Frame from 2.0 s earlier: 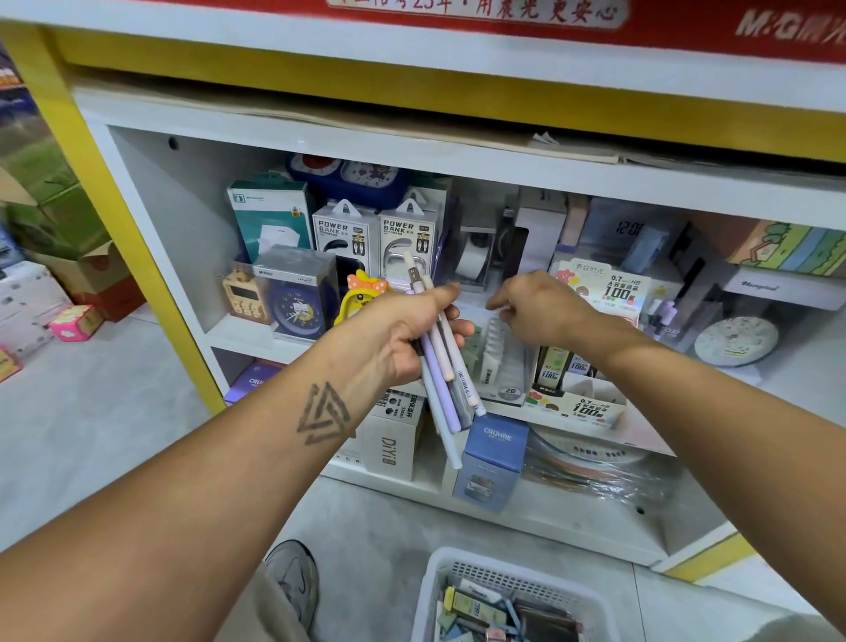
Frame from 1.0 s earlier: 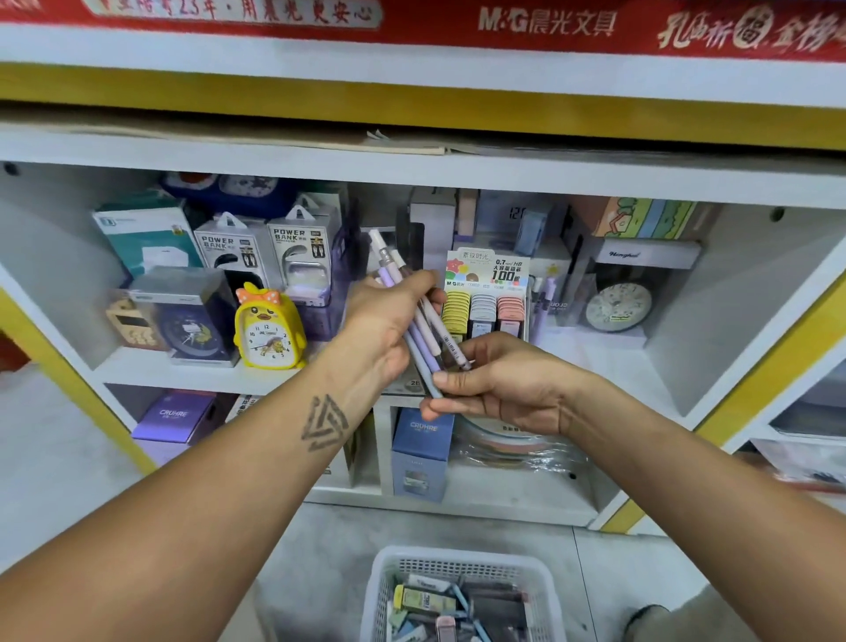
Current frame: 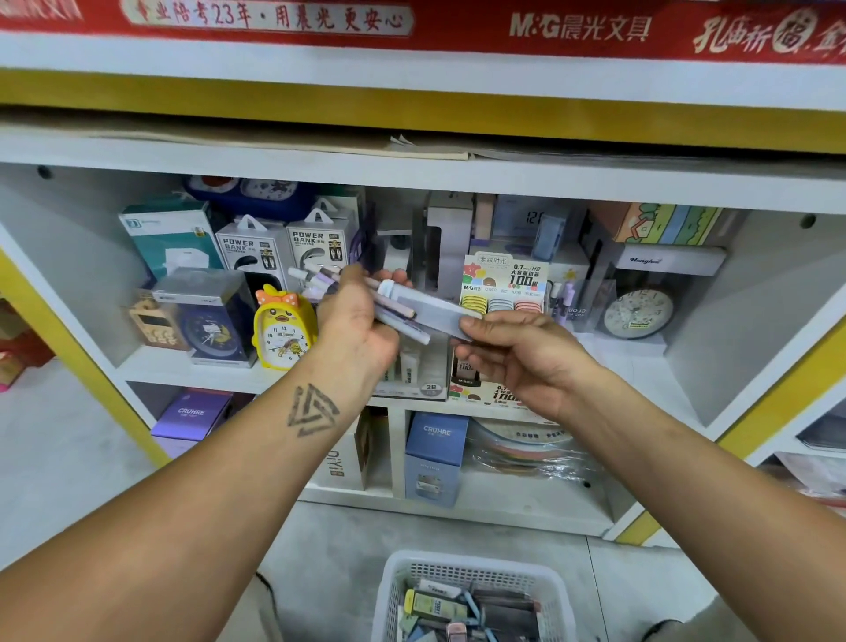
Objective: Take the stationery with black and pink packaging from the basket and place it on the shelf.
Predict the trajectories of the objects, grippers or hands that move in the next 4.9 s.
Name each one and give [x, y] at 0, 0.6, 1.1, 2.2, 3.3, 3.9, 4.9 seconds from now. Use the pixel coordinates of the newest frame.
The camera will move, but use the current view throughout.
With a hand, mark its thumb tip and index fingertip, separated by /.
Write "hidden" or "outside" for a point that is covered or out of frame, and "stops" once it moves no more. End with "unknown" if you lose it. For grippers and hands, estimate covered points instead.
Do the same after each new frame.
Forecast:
bunch of pastel mechanical pencils: [368, 304] [393, 327] [437, 333] [429, 345] [509, 342] [512, 332] [523, 337]
white-capped pencil lead case: [430, 310] [436, 302] [537, 308] [504, 325] hidden hidden hidden
pale pink mechanical pencil: hidden hidden hidden [442, 339] [544, 333] [600, 309] [572, 306]
pale pink mechanical pencil: hidden hidden hidden [431, 329] [522, 326] [530, 324] [545, 331]
left hand: [367, 266]/[375, 272] [436, 309]/[414, 292] [476, 303]/[468, 300] [448, 324]/[454, 319] [543, 317]/[554, 317] [536, 313]/[550, 317] [550, 322]/[553, 316]
right hand: [465, 327]/[463, 326] [480, 330]/[462, 318] [553, 277]/[557, 262] [518, 300]/[515, 287] [570, 277]/[565, 276] [624, 284]/[624, 280] [608, 317]/[578, 282]

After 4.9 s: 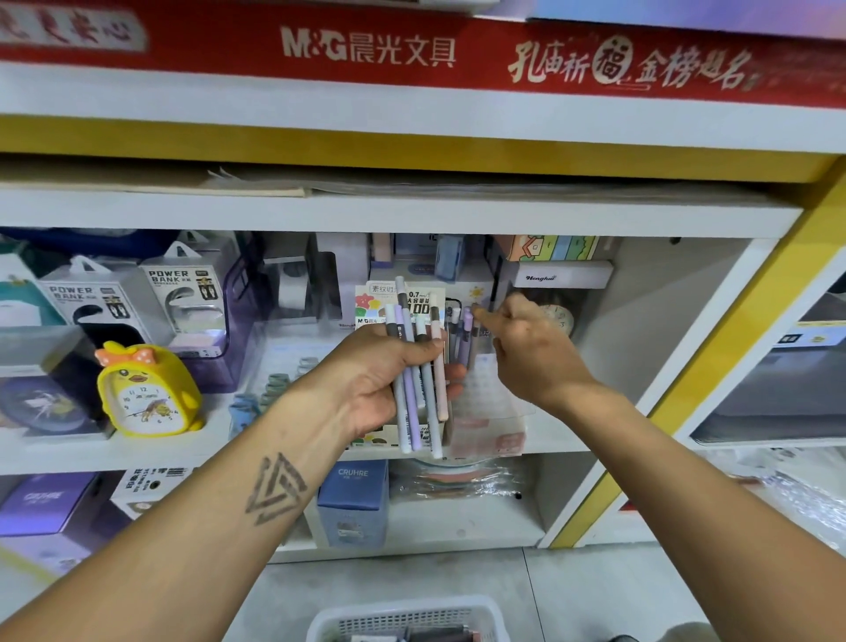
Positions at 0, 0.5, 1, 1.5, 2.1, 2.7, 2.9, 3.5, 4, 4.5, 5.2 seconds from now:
bunch of pastel mechanical pencils: [416, 377] [434, 388] [417, 382] [421, 385] [416, 381] [412, 378] [407, 378] [415, 388] [405, 394] [410, 386] [437, 404]
pale pink mechanical pencil: [439, 368] [472, 374] [489, 338] [479, 333] [480, 334] hidden hidden hidden hidden hidden hidden
pale blue mechanical pencil: [430, 394] [451, 405] [435, 397] [441, 400] [492, 349] [479, 337] [475, 345] hidden hidden hidden hidden
grey mechanical pencil: hidden hidden hidden hidden [424, 367] [421, 362] [414, 358] [435, 374] [483, 335] [471, 348] hidden
whitish mechanical pencil: hidden hidden hidden hidden [410, 398] [410, 400] [403, 400] [405, 407] [399, 397] [404, 392] [430, 397]
left hand: [442, 359]/[447, 350] [466, 366]/[476, 356] [434, 354]/[449, 353] [448, 358]/[461, 358] [442, 354]/[451, 350] [426, 358]/[438, 358] [420, 357]/[431, 355] [441, 374]/[453, 361] [423, 352]/[432, 347] [421, 359]/[436, 348] [461, 380]/[470, 371]
right hand: [508, 341]/[477, 305] [495, 310]/[493, 302] [504, 315]/[504, 303] [505, 334]/[484, 313] [520, 297]/[515, 297] [493, 313]/[496, 309] [482, 322]/[483, 323] [464, 315]/[457, 291] [493, 305]/[492, 290] [475, 326]/[476, 326] [446, 324]/[445, 327]

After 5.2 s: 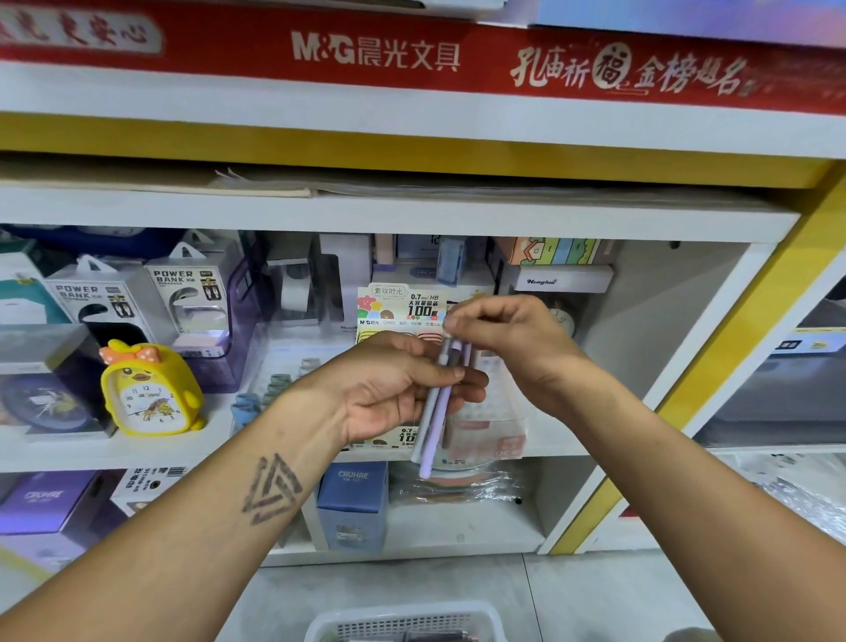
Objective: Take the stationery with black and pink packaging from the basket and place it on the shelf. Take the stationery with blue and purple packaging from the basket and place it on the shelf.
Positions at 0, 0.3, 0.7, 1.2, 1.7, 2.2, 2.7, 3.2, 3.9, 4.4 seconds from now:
bunch of pastel mechanical pencils: [438, 404] [411, 399] [411, 387] [413, 388] [439, 403] [487, 348] [476, 352] [477, 356] hidden hidden
whitish mechanical pencil: [431, 397] [494, 330] [472, 347] [468, 351] hidden hidden hidden hidden hidden hidden
left hand: [462, 381]/[471, 372] [425, 373]/[433, 369] [416, 364]/[423, 356] [420, 363]/[426, 355] [457, 367]/[449, 352] [464, 414]/[447, 388] [448, 411]/[448, 387] [458, 387]/[452, 380] outside outside
right hand: [447, 325]/[446, 327] [525, 278]/[520, 277] [474, 323]/[477, 322] [463, 341]/[467, 342] [459, 330]/[455, 321] [490, 321]/[495, 317] [483, 331]/[487, 338] [498, 311]/[481, 278] outside outside

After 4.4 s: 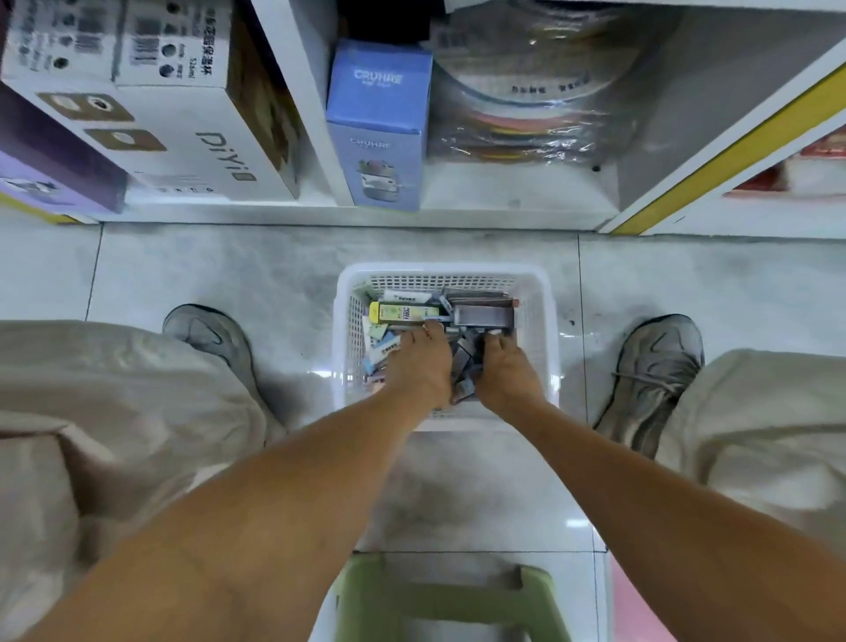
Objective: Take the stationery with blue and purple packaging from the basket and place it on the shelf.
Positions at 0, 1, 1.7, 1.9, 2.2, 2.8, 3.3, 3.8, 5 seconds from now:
pink-capped pencil lead case: [482, 316] [501, 329] [480, 346] [477, 351] [475, 354] [509, 313] [577, 214] hidden hidden
bunch of black and pink lead cases: hidden hidden [473, 317] [472, 319] [463, 322] [454, 288] [481, 185] hidden hidden
white-capped dark pencil lead case: hidden hidden hidden hidden hidden [479, 271] [559, 134] hidden hidden
light blue mechanical pencil: hidden hidden hidden hidden hidden [426, 354] [459, 318] outside outside
light blue mechanical pencil: hidden hidden hidden hidden [415, 369] [398, 358] [403, 321] outside outside
white-capped labelled pencil lead case: hidden hidden hidden hidden hidden [460, 267] [503, 119] hidden hidden
left hand: [454, 392]/[427, 328] [417, 333]/[436, 295] [462, 331]/[455, 302] [461, 334]/[458, 301] [466, 343]/[460, 311] [462, 319]/[461, 298] [528, 228]/[533, 195] unknown
right hand: [479, 373]/[487, 345] [494, 321]/[488, 324] [474, 328]/[475, 315] [472, 335]/[468, 314] [471, 348]/[455, 327] [498, 305]/[493, 313] [590, 212]/[584, 186] unknown

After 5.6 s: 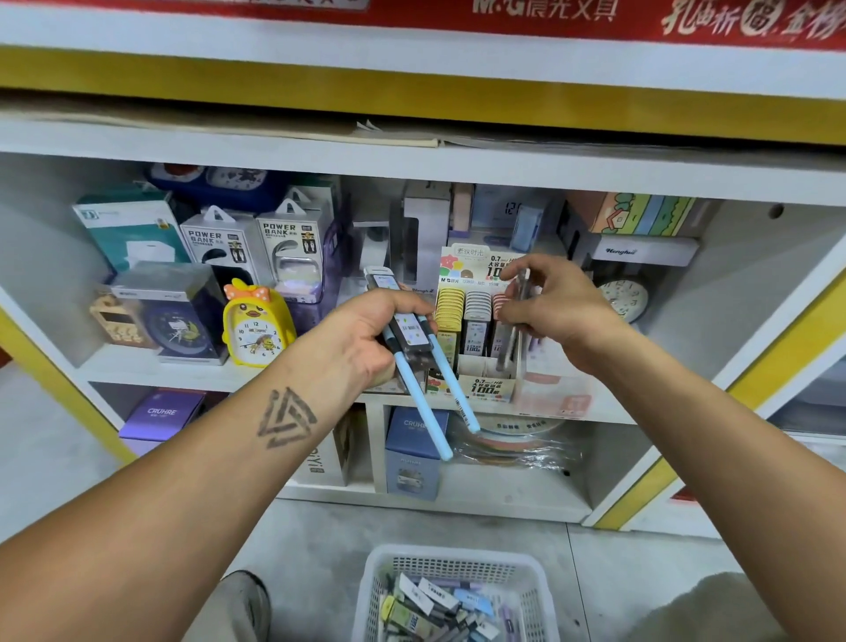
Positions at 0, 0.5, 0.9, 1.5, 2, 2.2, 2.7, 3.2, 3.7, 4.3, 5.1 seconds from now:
bunch of black and pink lead cases: [407, 328] [397, 331] [397, 332] [401, 328] [453, 330] [474, 331] [485, 328] [472, 318] [450, 305] [501, 337] [484, 349]
white-capped dark pencil lead case: [516, 315] [484, 327] [474, 350] stops
light blue mechanical pencil: [452, 380] [436, 384] [433, 381] [467, 361] [593, 300] [585, 305] [575, 306] [573, 304] [573, 304] [573, 304] hidden
light blue mechanical pencil: [419, 398] [408, 403] [409, 401] [416, 394] [463, 400] [485, 401] [494, 397] [490, 387] [513, 393] [582, 310] [556, 308]
white-capped labelled pencil lead case: [399, 310] [389, 312] [389, 311] [391, 308] [444, 310] [466, 311] [474, 309] [461, 297] [433, 284] [489, 306] [478, 316]
left hand: [433, 324]/[428, 316] [424, 325]/[410, 313] [423, 323]/[411, 312] [428, 307]/[418, 305] [479, 316]/[473, 308] [499, 317]/[493, 310] [509, 312]/[501, 301] [499, 299]/[489, 290] [468, 278]/[455, 273] [524, 313]/[525, 303] [511, 324]/[523, 309]
right hand: [499, 315]/[501, 282] [497, 310]/[491, 298] [478, 313]/[470, 315] [467, 344]/[452, 288] [593, 264]/[591, 252] [596, 277]/[588, 277] [581, 287]/[574, 278] [556, 290]/[557, 278] [518, 398]/[493, 347] [599, 282]/[587, 266] [558, 271]/[550, 280]

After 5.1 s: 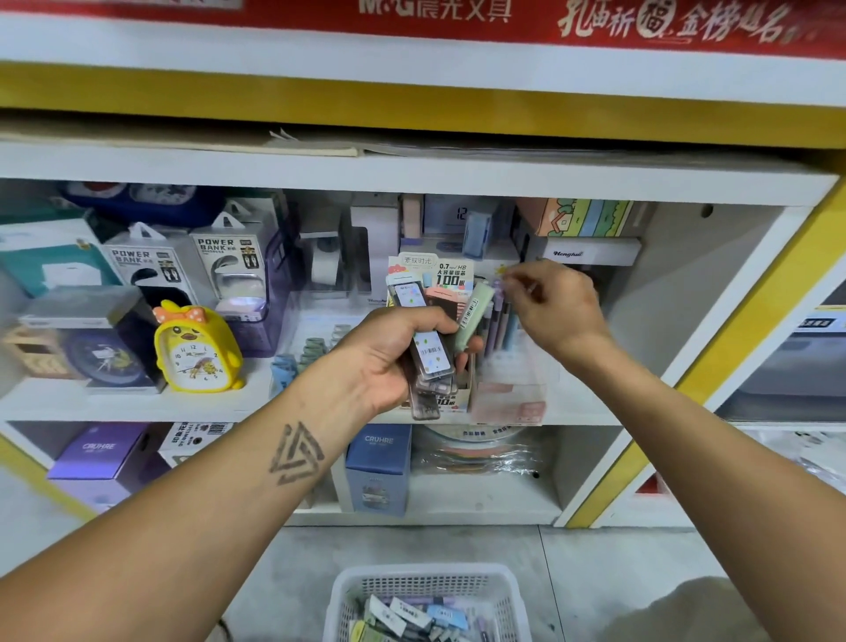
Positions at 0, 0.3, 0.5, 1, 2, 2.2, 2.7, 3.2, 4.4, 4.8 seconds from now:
bunch of black and pink lead cases: [430, 361] [407, 350] [359, 346] [241, 355] [196, 369] [192, 370] [209, 377] [340, 365] [421, 370] [418, 372]
small pale green lead case: [473, 315] [453, 313] [422, 311] [328, 323] [318, 339] [316, 338] hidden hidden hidden hidden
white-capped labelled pencil lead case: [422, 328] [394, 319] [344, 316] [223, 320] [193, 340] [189, 340] [220, 341] [394, 307] hidden [425, 318]
left hand: [455, 335]/[468, 318] [425, 329]/[431, 312] [378, 322]/[379, 311] [261, 313]/[258, 304] [200, 315]/[223, 310] [204, 317]/[217, 315] [252, 319]/[245, 326] [380, 307]/[378, 320] [449, 349]/[470, 355] [441, 349]/[462, 358]
right hand: [504, 276]/[497, 286] [457, 308]/[459, 302] [430, 326]/[438, 309] [322, 333]/[303, 285] [322, 325]/[311, 321] [319, 328]/[309, 321] [272, 279]/[274, 291] [432, 282]/[434, 279] [439, 297]/[436, 305] [540, 255]/[540, 249]

